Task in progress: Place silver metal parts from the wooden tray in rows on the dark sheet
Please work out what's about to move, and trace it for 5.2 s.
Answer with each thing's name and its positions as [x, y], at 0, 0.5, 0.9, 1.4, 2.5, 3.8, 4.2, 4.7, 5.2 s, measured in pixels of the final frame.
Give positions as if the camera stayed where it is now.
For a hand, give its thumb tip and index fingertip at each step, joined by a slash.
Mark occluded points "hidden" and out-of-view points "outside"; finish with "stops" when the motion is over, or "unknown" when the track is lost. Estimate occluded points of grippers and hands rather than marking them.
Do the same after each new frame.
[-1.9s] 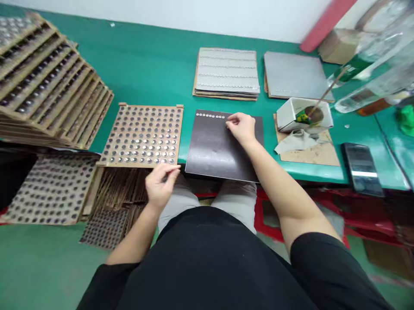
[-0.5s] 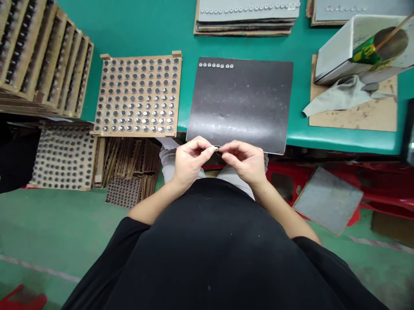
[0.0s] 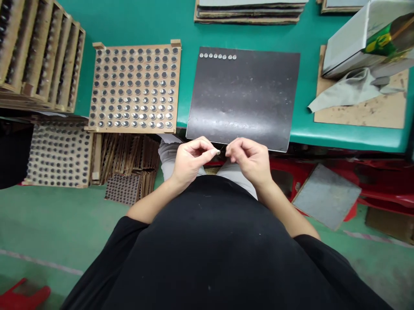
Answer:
small silver metal disc: [218, 152] [218, 153] [217, 154] [214, 153] [96, 128] hidden hidden hidden hidden
small silver metal disc: [234, 58] [234, 58] [234, 58] [234, 58] [234, 58] [221, 134] [223, 143] [220, 145] [221, 148]
left hand: [220, 151]/[215, 157] [221, 152]/[214, 157] [221, 153]/[212, 159] [219, 151]/[211, 158] [93, 123]/[92, 126] [216, 139]/[213, 142] [227, 143]/[218, 151] [223, 145]/[216, 151] [224, 147]/[216, 155]
right hand: [227, 145]/[227, 157] [217, 153]/[222, 160] [222, 148]/[220, 153] [221, 144]/[221, 161] [240, 143]/[236, 146] [222, 137]/[218, 139] [224, 146]/[220, 145] [219, 153]/[224, 162] [217, 154]/[217, 146]

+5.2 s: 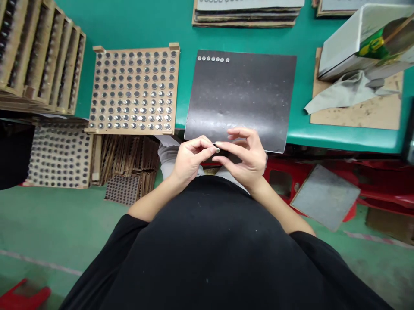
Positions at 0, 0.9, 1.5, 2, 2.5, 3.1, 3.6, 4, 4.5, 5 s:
small silver metal disc: [217, 150] [217, 152] [218, 153] [215, 152] [216, 155] [220, 156] [93, 127] hidden hidden hidden
small silver metal disc: [228, 60] [228, 60] [228, 60] [228, 60] [228, 60] [228, 60] [228, 60] [228, 60] [224, 62] [222, 137]
left hand: [221, 149]/[213, 156] [220, 151]/[214, 158] [220, 153]/[214, 157] [219, 152]/[212, 157] [220, 153]/[211, 161] [224, 156]/[216, 161] [94, 126]/[94, 129] [95, 118]/[90, 118] [189, 141]/[189, 142] [221, 135]/[215, 144]
right hand: [215, 155]/[214, 147] [216, 155]/[218, 150] [219, 151]/[220, 157] [217, 152]/[219, 157] [222, 150]/[215, 152] [236, 143]/[234, 161] [247, 145]/[242, 149] [237, 147]/[241, 164] [224, 61]/[225, 61] [222, 141]/[219, 142]

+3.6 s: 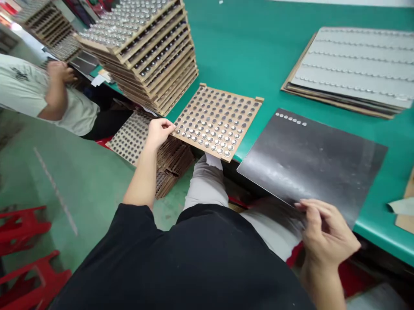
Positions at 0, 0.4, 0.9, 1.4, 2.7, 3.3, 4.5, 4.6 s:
small silver metal disc: [305, 124] [305, 124] [303, 122] [289, 188] [280, 203] [279, 206] [198, 139] [187, 131]
left hand: [175, 127]/[174, 129] [178, 122]/[177, 122] [251, 175]/[249, 176] [291, 187]/[276, 190] [285, 204]/[273, 204] [285, 206]/[269, 206] [203, 142]/[199, 142] [188, 132]/[185, 132]
right hand: [307, 207]/[298, 207] [300, 205]/[293, 222] [304, 121]/[305, 121] [286, 192]/[285, 192] [276, 206]/[274, 212] [291, 205]/[280, 210] [294, 220]/[289, 226] [292, 217]/[287, 220]

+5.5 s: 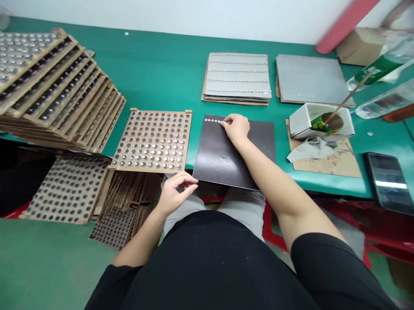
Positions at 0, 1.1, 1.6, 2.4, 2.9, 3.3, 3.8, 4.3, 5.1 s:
small silver metal disc: [221, 122] [227, 186] [225, 189] [226, 191] [225, 195] [226, 199] [217, 196] [132, 157] hidden
left hand: [197, 184]/[198, 185] [231, 186]/[224, 191] [228, 188]/[224, 192] [228, 189]/[223, 194] [230, 193]/[221, 200] [231, 198]/[223, 204] [223, 196]/[216, 200] [132, 156]/[130, 158] [184, 175]/[181, 184]
right hand: [221, 122]/[223, 123] [226, 187]/[225, 189] [228, 193]/[231, 202] [226, 192]/[228, 198] [236, 187]/[227, 189] [224, 196]/[231, 203] [238, 190]/[230, 188] [244, 188]/[242, 192] [220, 122]/[219, 120]

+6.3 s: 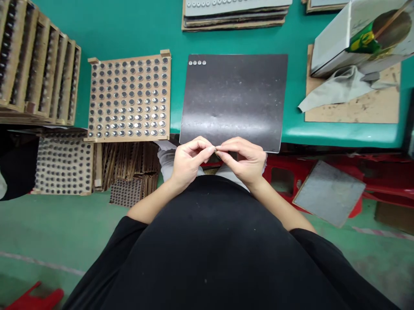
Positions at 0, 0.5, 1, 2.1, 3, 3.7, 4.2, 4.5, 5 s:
small silver metal disc: [215, 149] [210, 152] [211, 157] [207, 162] [108, 124] hidden hidden hidden hidden
small silver metal disc: [204, 63] [204, 63] [204, 63] [204, 63] [204, 63] [201, 65] [195, 146] [205, 151] [207, 151]
left hand: [217, 148]/[211, 159] [214, 150]/[209, 159] [214, 155]/[209, 161] [209, 159]/[205, 166] [106, 123]/[104, 127] [177, 149]/[176, 157] [196, 145]/[195, 150] [207, 149]/[202, 158] [211, 151]/[205, 158]
right hand: [217, 151]/[213, 154] [212, 158]/[220, 166] [211, 160]/[212, 149] [208, 154]/[215, 163] [236, 149]/[238, 158] [201, 66]/[203, 66] [197, 148]/[194, 150] [207, 152]/[202, 153] [209, 153]/[205, 154]

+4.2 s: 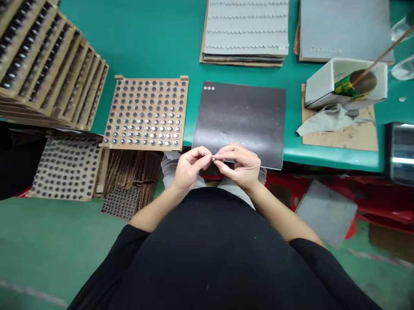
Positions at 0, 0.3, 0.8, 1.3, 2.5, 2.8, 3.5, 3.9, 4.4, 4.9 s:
small silver metal disc: [213, 158] [221, 163] [222, 163] [221, 166] [222, 172] [221, 171] [221, 174] [212, 172] [107, 140] hidden
left hand: [215, 157]/[211, 162] [225, 162]/[217, 170] [227, 164]/[218, 170] [226, 166]/[218, 172] [225, 172]/[219, 176] [224, 170]/[219, 175] [226, 172]/[217, 178] [218, 170]/[211, 175] [107, 137]/[105, 140] [117, 133]/[119, 139]
right hand: [214, 161]/[211, 162] [222, 164]/[218, 165] [223, 166]/[220, 166] [221, 169]/[220, 166] [224, 168]/[225, 175] [220, 173]/[225, 177] [220, 170]/[225, 176] [226, 163]/[224, 177] [229, 164]/[231, 174] [213, 121]/[216, 126]

